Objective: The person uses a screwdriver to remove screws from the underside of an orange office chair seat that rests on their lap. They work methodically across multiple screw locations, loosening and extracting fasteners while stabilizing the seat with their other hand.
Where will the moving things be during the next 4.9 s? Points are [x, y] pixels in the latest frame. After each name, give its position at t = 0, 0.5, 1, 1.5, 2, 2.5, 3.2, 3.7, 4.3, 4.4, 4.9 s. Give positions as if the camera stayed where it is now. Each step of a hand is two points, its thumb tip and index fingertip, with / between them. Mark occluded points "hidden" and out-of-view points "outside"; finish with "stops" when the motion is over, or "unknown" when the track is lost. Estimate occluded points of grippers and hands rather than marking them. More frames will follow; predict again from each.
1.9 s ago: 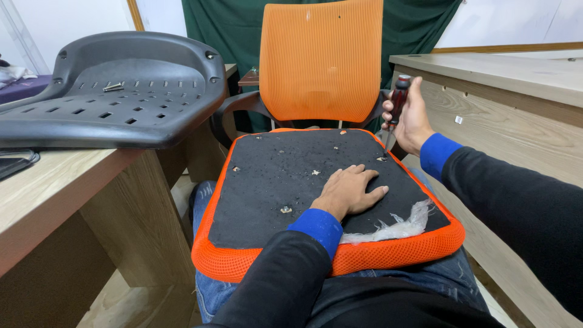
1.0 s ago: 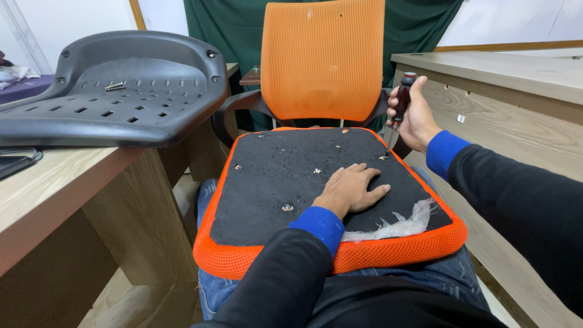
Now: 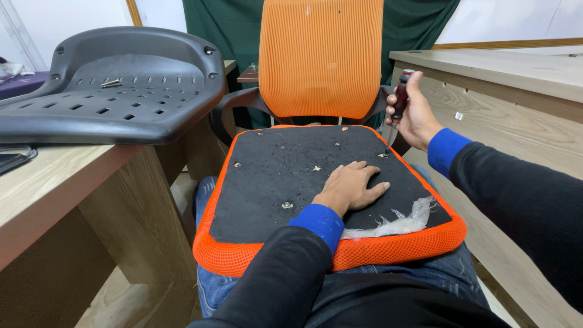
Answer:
screwdriver with red and black handle: [400, 100] [431, 88] [404, 114] [413, 114] [426, 117] [422, 118] [406, 104] [404, 103] [419, 83] [421, 83] [413, 94]
office chair with orange mesh backrest: [321, 74] [321, 74] [321, 75] [319, 73] [317, 74] [320, 73] [344, 60] stops
left hand: [387, 186]/[376, 170] [386, 186]/[376, 170] [386, 186]/[375, 171] [387, 186]/[378, 171] [390, 187]/[383, 172] [389, 187]/[381, 172] [387, 188]/[379, 173] [388, 190]/[380, 174] [399, 188]/[392, 170] [398, 187]/[391, 168] [392, 188]/[385, 172]
right hand: [422, 71]/[398, 94] [405, 86]/[428, 88] [390, 129]/[416, 99] [404, 131]/[415, 100] [415, 133]/[426, 100] [414, 135]/[426, 104] [405, 77]/[398, 81] [408, 78]/[398, 76] [430, 57]/[416, 65] [433, 56]/[418, 63] [429, 66]/[409, 76]

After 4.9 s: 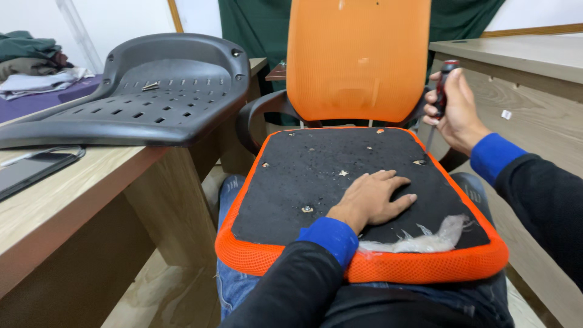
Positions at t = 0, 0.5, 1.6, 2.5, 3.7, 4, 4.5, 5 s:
screwdriver with red and black handle: [440, 98] [434, 101] [430, 104] [428, 104] [428, 106] [427, 105] stops
right hand: [459, 68]/[436, 79] [443, 74]/[428, 85] [439, 77]/[423, 88] [454, 66]/[423, 97] [434, 64]/[429, 79] [432, 62]/[421, 80] [433, 62]/[414, 79] [434, 63]/[416, 79]

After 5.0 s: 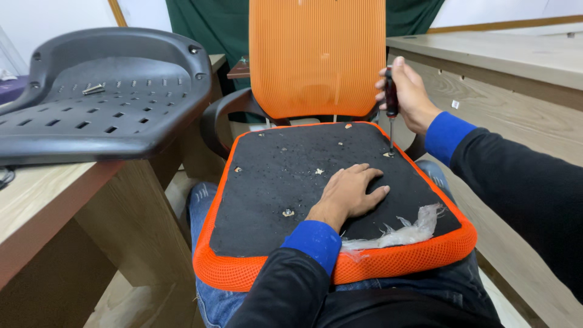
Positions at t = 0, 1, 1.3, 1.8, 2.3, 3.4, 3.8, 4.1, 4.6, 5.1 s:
left hand: [385, 190]/[378, 174] [381, 188]/[357, 167] stops
right hand: [400, 59]/[383, 75] [401, 59]/[387, 78] [404, 59]/[397, 80] [402, 60]/[398, 75] [404, 59]/[400, 73] [415, 59]/[396, 80] [408, 59]/[395, 78] [404, 58]/[393, 80] [411, 58]/[391, 80] [410, 56]/[395, 76]

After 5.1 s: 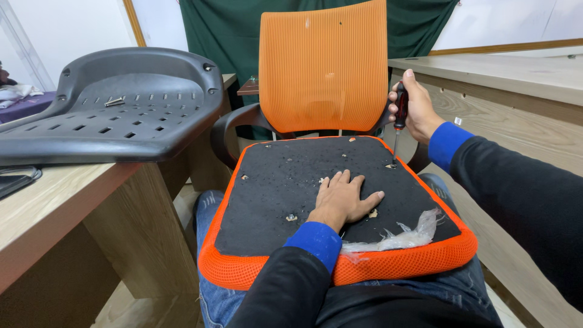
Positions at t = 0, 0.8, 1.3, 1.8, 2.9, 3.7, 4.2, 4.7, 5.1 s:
right hand: [410, 70]/[396, 88] [399, 76]/[398, 98] [408, 72]/[396, 92] [411, 75]/[404, 93] [412, 72]/[398, 93] [418, 69]/[405, 93] [415, 73]/[403, 93] [422, 73]/[401, 93] [415, 72]/[396, 91]

